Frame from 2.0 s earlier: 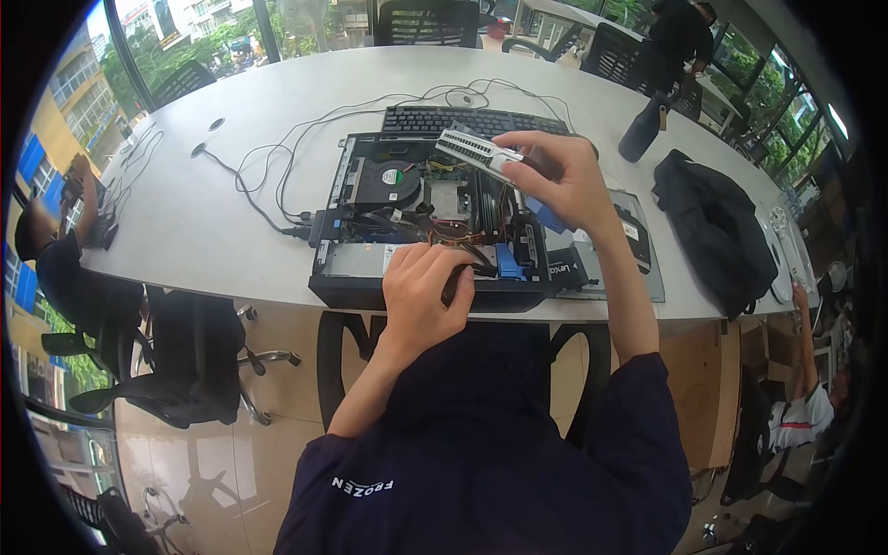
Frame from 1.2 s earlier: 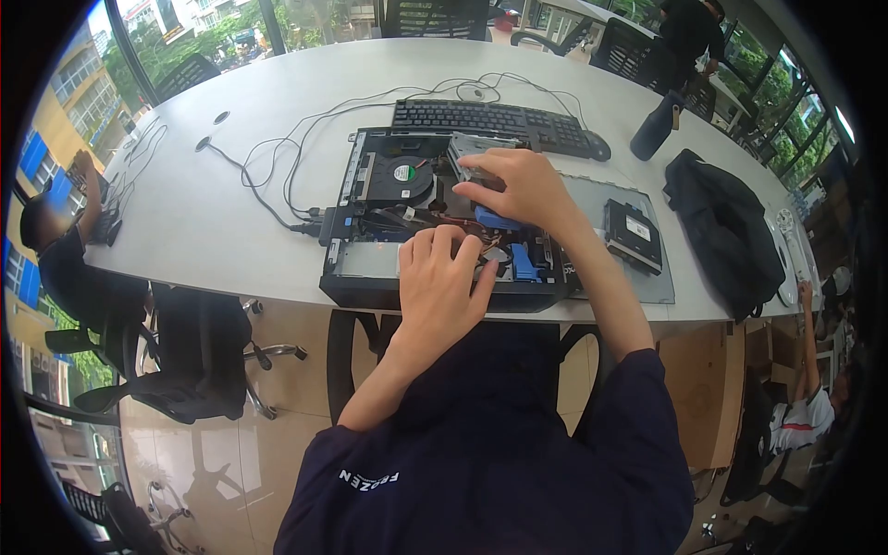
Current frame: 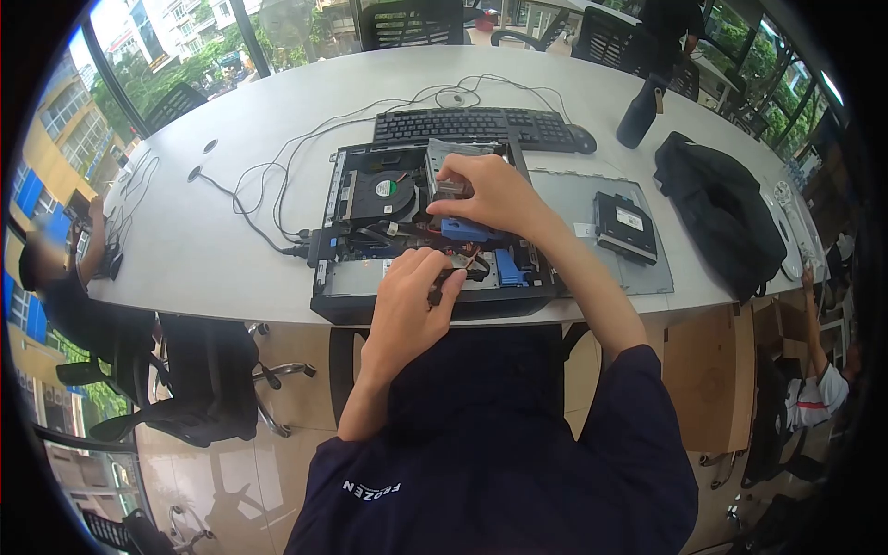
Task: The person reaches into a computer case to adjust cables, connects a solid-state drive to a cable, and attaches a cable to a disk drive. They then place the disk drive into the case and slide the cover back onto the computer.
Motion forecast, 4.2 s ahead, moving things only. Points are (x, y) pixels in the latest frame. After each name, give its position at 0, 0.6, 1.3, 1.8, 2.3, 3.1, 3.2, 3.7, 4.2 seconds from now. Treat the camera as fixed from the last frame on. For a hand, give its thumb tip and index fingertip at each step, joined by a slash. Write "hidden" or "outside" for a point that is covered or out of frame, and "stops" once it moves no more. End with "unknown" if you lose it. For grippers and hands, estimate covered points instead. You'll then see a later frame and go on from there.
black SATA data cables: (447, 275) (459, 266) (468, 267) (467, 271) (469, 274) (468, 275) (470, 273) (472, 274) hidden
right hand: (433, 212)/(448, 180) (438, 209)/(450, 181) (438, 209)/(451, 181) (434, 214)/(449, 184) (429, 220)/(438, 194) (440, 227)/(438, 190) (450, 236)/(439, 194) (448, 245)/(428, 198) (436, 228)/(421, 201)

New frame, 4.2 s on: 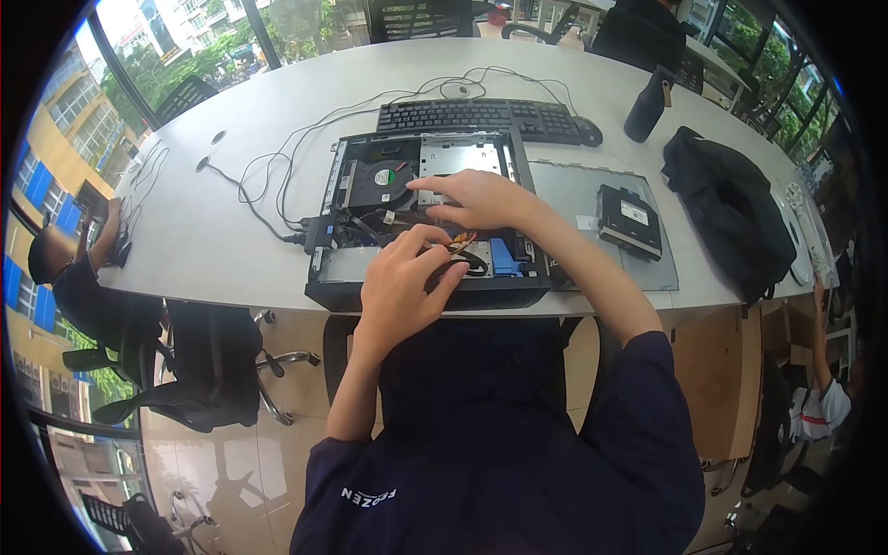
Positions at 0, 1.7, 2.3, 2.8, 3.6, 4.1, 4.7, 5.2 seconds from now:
right hand: (432, 216)/(419, 190) (436, 215)/(435, 194) (434, 215)/(423, 198) (436, 213)/(419, 194) (432, 214)/(433, 203) (431, 216)/(430, 204) (430, 216)/(429, 203) (435, 211)/(433, 194)

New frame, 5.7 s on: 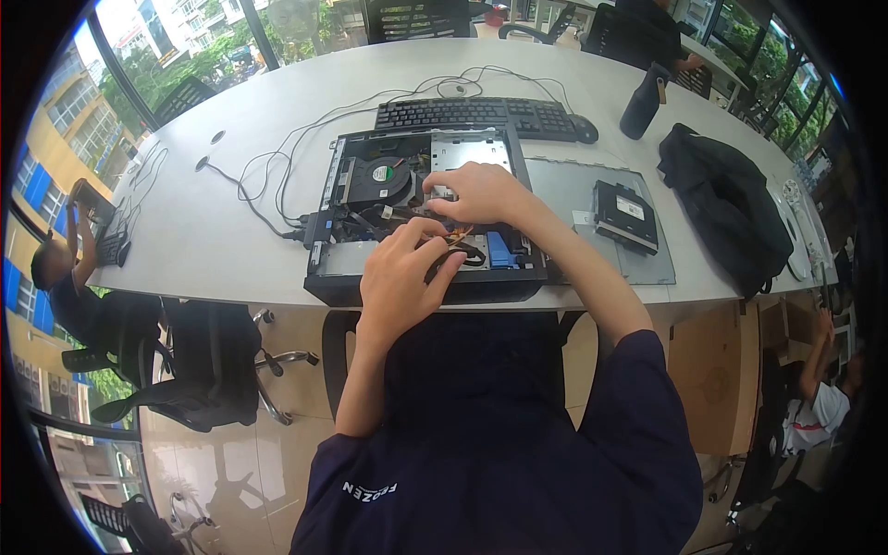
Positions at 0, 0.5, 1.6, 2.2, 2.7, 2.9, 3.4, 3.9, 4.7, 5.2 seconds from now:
black SATA data cables: (461, 251) hidden (439, 242) (433, 242) (394, 227) (388, 225) (374, 205) (370, 204) (425, 236) (419, 240)
multicolored power cable with black connectors: (457, 233) hidden (457, 230) (454, 228) (424, 236) (427, 225) (430, 230) (427, 237) (452, 224) (448, 217)
right hand: (433, 206)/(432, 191) (434, 209)/(432, 189) (435, 207)/(435, 184) (435, 204)/(430, 193) (441, 235)/(443, 227) (447, 223)/(456, 226) (459, 228)/(461, 230) (449, 243)/(446, 237) (472, 199)/(479, 211) (460, 229)/(442, 202)

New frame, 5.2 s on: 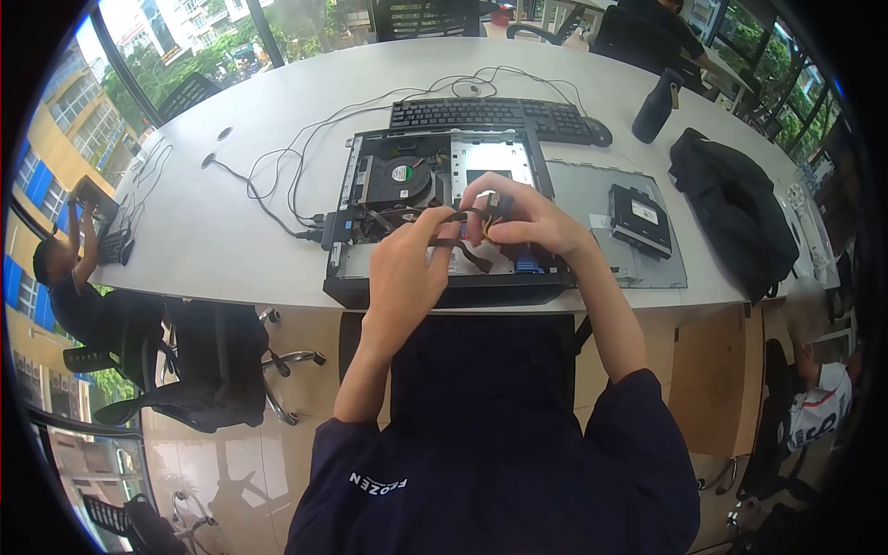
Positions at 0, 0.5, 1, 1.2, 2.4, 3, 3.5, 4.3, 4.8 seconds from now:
black Lexar solid-state drive: hidden hidden hidden hidden (585, 259) (580, 246) (606, 242) (547, 210) (539, 263)
black SATA data cables: (447, 243) (418, 231) (437, 255) (457, 257) (421, 261) (454, 263) (439, 270) (451, 290) (445, 288)
left hand: (450, 224)/(446, 219) (421, 195)/(408, 212) (451, 219)/(439, 200) (474, 239)/(469, 225) (443, 265)/(451, 246) (457, 259)/(479, 235) (465, 263)/(462, 222) (469, 280)/(471, 269) (477, 280)/(482, 248)
right hand: (491, 233)/(471, 205) (492, 224)/(473, 215) (488, 216)/(486, 217) (490, 221)/(485, 220) (577, 240)/(565, 205) (576, 270)/(576, 221) (606, 224)/(604, 208) (558, 203)/(540, 193) (545, 248)/(554, 205)

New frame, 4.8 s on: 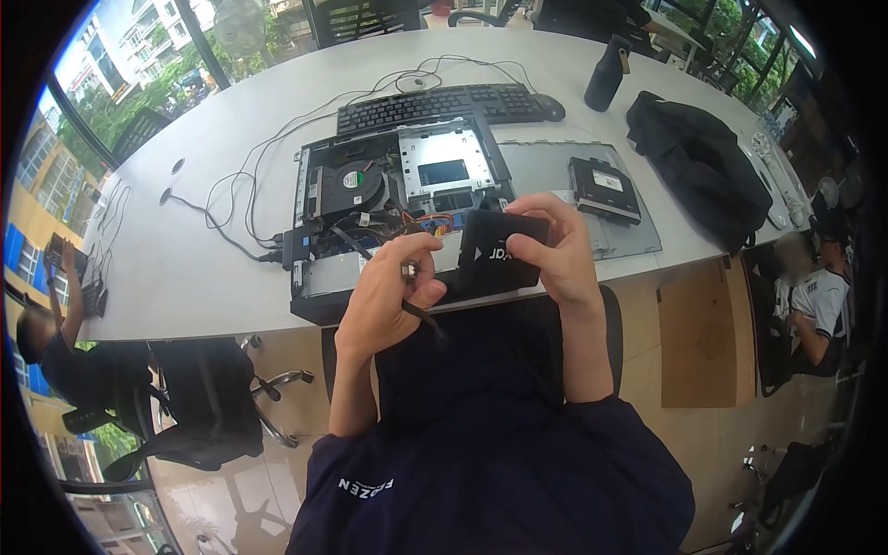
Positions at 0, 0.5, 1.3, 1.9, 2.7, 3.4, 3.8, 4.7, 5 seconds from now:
black Lexar solid-state drive: (502, 251) (490, 236) (489, 235) (487, 235) (497, 222) (498, 223) (498, 224) (501, 245) (505, 269)
black SATA data cables: (409, 291) (431, 284) (439, 270) (440, 265) (402, 289) (411, 277) (412, 273) (360, 256) (368, 269)
left hand: (441, 278)/(442, 244) (440, 267)/(439, 261) (438, 264)/(439, 248) (433, 267)/(438, 242) (430, 290)/(429, 282) (437, 288)/(412, 266) (444, 276)/(439, 245) (354, 267)/(353, 268) (356, 260)/(359, 246)
right hand: (506, 235)/(510, 189) (496, 205)/(497, 192) (497, 208)/(503, 196) (493, 209)/(502, 198) (495, 211)/(507, 174) (495, 211)/(507, 177) (494, 213)/(507, 177) (500, 221)/(505, 196) (503, 231)/(499, 218)

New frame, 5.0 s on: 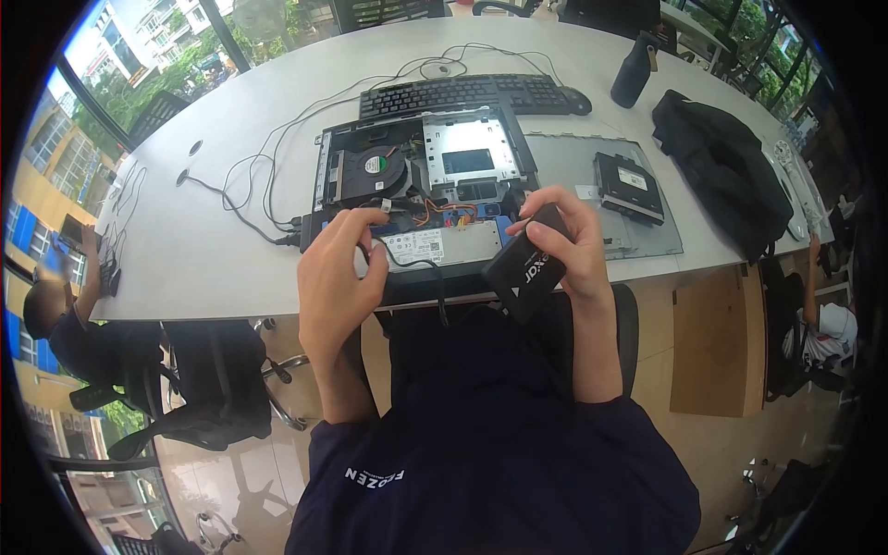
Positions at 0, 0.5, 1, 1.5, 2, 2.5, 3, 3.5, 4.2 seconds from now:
black Lexar solid-state drive: (529, 264) (528, 264) (527, 254) (575, 205) (572, 214) (571, 214) (565, 212) (504, 130) (361, 205)
black SATA data cables: (388, 257) (438, 280) (373, 235) (373, 235) (373, 235) (373, 235) (373, 235) (345, 255) (278, 242)
multicolored power cable with black connectors: (447, 211) (453, 214) (458, 204) (504, 206) (512, 206) (510, 213) (483, 208) (448, 195) (420, 245)
left hand: (377, 247)/(380, 233) (421, 239)/(439, 210) (456, 206)/(442, 187) (494, 225)/(499, 194) (505, 223)/(517, 190) (505, 231)/(499, 210) (484, 223)/(471, 186) (332, 208)/(342, 242) (234, 229)/(254, 246)
right hand: (529, 225)/(525, 211) (529, 226)/(527, 213) (536, 240)/(532, 184) (593, 201)/(603, 154) (585, 209)/(601, 163) (582, 210)/(595, 161) (568, 214)/(585, 158) (511, 126)/(519, 98) (374, 210)/(362, 178)

